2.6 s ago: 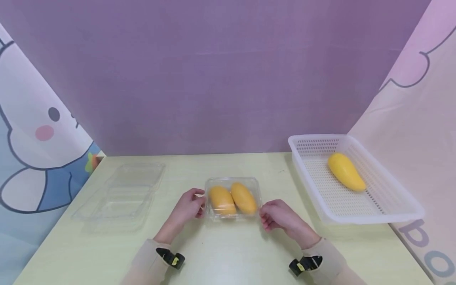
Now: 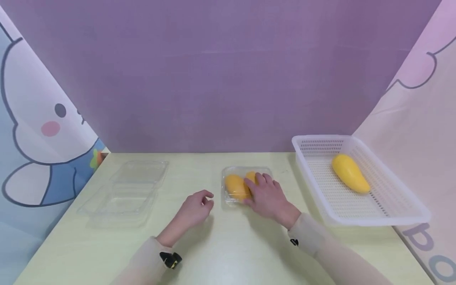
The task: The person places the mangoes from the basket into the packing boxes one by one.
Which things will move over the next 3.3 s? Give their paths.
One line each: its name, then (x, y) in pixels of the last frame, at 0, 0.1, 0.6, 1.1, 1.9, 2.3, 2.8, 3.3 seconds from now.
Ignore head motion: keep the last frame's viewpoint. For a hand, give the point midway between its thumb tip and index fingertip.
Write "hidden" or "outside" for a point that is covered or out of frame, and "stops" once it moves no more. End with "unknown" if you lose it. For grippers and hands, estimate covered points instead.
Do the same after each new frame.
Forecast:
clear box with two small mangoes: (247, 186) (248, 186) (251, 181) (254, 177) (257, 174) stops
left hand: (212, 201) (209, 203) (184, 195) (140, 180) (92, 187) (81, 193) (83, 199) unknown
right hand: (243, 191) (244, 190) (247, 186) (250, 180) (254, 176) (254, 176) (261, 170) unknown

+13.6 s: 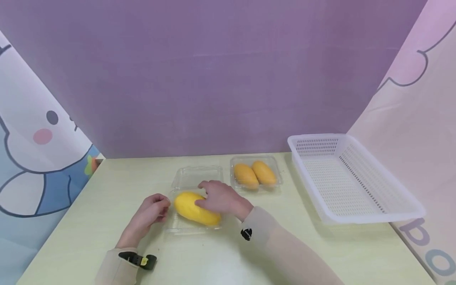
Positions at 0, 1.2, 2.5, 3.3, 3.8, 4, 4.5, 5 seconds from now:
right hand: (195, 195) (218, 194) (218, 170) (220, 164) (223, 166) (224, 170) (223, 186) (224, 193)

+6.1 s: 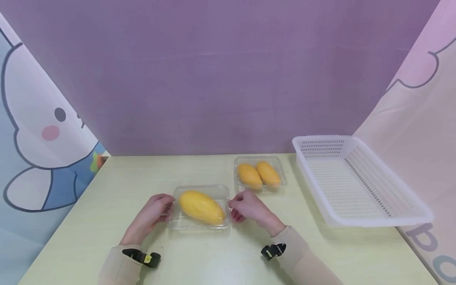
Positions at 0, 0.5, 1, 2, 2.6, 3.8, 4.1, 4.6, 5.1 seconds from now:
clear plastic clamshell box: (200, 207) (200, 208) (200, 207) (200, 205) (200, 203) (202, 198) (202, 194) (201, 188) hidden
large yellow mango: (202, 207) (202, 207) (202, 207) (201, 204) (201, 203) (202, 198) (203, 194) (202, 187) hidden
left hand: (173, 201) (172, 201) (172, 201) (171, 200) (167, 213) (171, 209) (172, 204) (172, 198) unknown
right hand: (227, 208) (228, 221) (225, 227) (224, 224) (224, 223) (225, 218) (225, 213) (223, 206) unknown

